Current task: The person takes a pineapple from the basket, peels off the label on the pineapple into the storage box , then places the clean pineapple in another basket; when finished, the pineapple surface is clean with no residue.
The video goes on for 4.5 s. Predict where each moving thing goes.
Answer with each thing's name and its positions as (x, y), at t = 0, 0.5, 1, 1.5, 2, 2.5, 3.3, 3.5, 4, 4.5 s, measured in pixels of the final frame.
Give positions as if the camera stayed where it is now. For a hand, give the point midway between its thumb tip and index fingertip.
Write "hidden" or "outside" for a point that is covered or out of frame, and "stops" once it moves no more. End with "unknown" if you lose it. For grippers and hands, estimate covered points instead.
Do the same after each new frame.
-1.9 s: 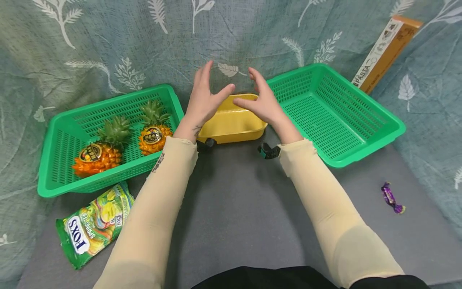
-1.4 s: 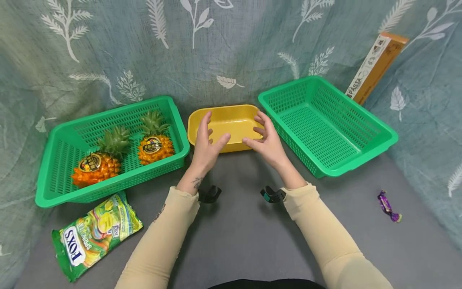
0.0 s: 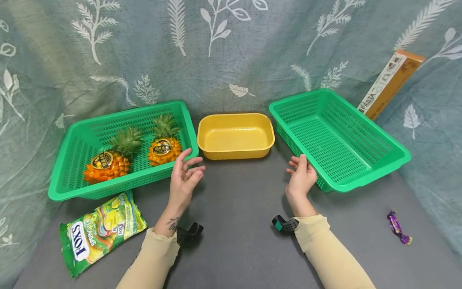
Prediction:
yellow-orange pineapple: (165, 144) (165, 144) (165, 144) (165, 144) (171, 144) (171, 142) (179, 123) (197, 126) (233, 179) (233, 207)
round sticker label: (162, 148) (162, 148) (163, 147) (164, 146) (165, 145) (164, 144) (166, 126) (178, 132) (209, 183) (214, 209)
left hand: (189, 158) (165, 135) (153, 127) (161, 131) (162, 143) (160, 142) (166, 123) (181, 128) (212, 180) (214, 209)

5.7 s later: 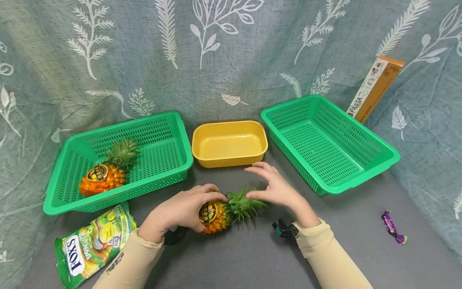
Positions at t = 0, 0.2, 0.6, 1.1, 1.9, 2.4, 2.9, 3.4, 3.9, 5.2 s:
yellow-orange pineapple: (224, 214) (225, 213) (222, 210) (222, 209) (229, 196) (238, 183) (239, 178) (239, 178) (238, 179) (236, 184)
round sticker label: (208, 213) (208, 213) (206, 211) (207, 209) (215, 192) (224, 178) (227, 173) stops
left hand: (208, 214) (209, 211) (204, 205) (197, 211) (206, 194) (214, 181) (216, 176) stops
right hand: (237, 180) (231, 197) (233, 200) (233, 199) (241, 188) (249, 176) (252, 171) (253, 165) (234, 154) (218, 166)

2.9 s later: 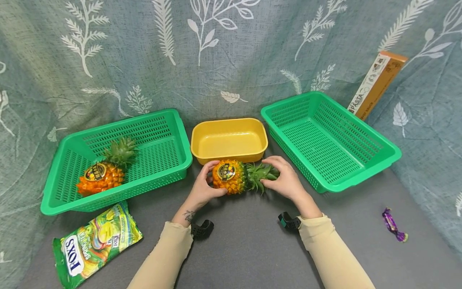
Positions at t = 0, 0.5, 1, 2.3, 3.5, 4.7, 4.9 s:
round sticker label: (227, 172) (226, 172) (226, 172) (224, 173) (220, 174) (241, 150) (241, 150)
right hand: (252, 170) (252, 163) (233, 152) (218, 165) (215, 175) (236, 133) (224, 140)

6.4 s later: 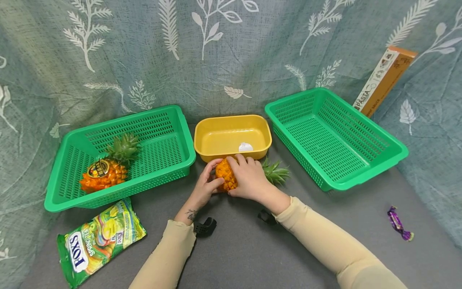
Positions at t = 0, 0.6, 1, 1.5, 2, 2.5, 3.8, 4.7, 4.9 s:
yellow-orange pineapple: (236, 175) (237, 177) (237, 189) (241, 203) (249, 212) (252, 208) stops
left hand: (215, 168) (191, 167) (181, 168) (164, 172) stops
right hand: (219, 174) (220, 178) (222, 191) (226, 207) (241, 215) (241, 213) (247, 200) (243, 206) (243, 208)

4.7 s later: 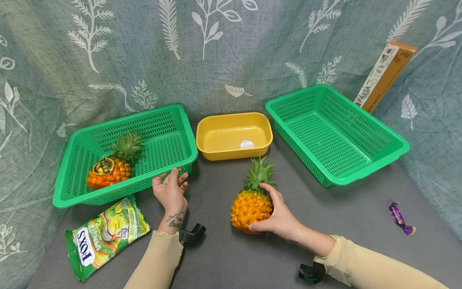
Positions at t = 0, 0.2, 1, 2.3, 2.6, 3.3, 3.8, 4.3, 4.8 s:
yellow-orange pineapple: (253, 202) (253, 202) (270, 161) (342, 150) stops
left hand: (165, 169) (165, 169) (165, 168) (165, 168) (165, 168) (164, 168) (165, 169) (164, 170) (177, 170)
right hand: (244, 202) (243, 204) (264, 166) (329, 133) (316, 141) (289, 136) (272, 148) (283, 150) (288, 151)

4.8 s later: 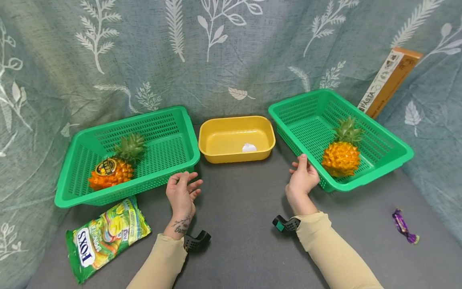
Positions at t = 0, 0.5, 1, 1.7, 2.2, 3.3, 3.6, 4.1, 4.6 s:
dark orange pineapple: (117, 167) (117, 167) (117, 167) (117, 167) (116, 165) (116, 156) (121, 144) (153, 140) (193, 171)
left hand: (179, 172) (160, 154) (106, 137) (93, 152) (105, 163) (103, 148) (109, 139) (139, 140) (176, 169)

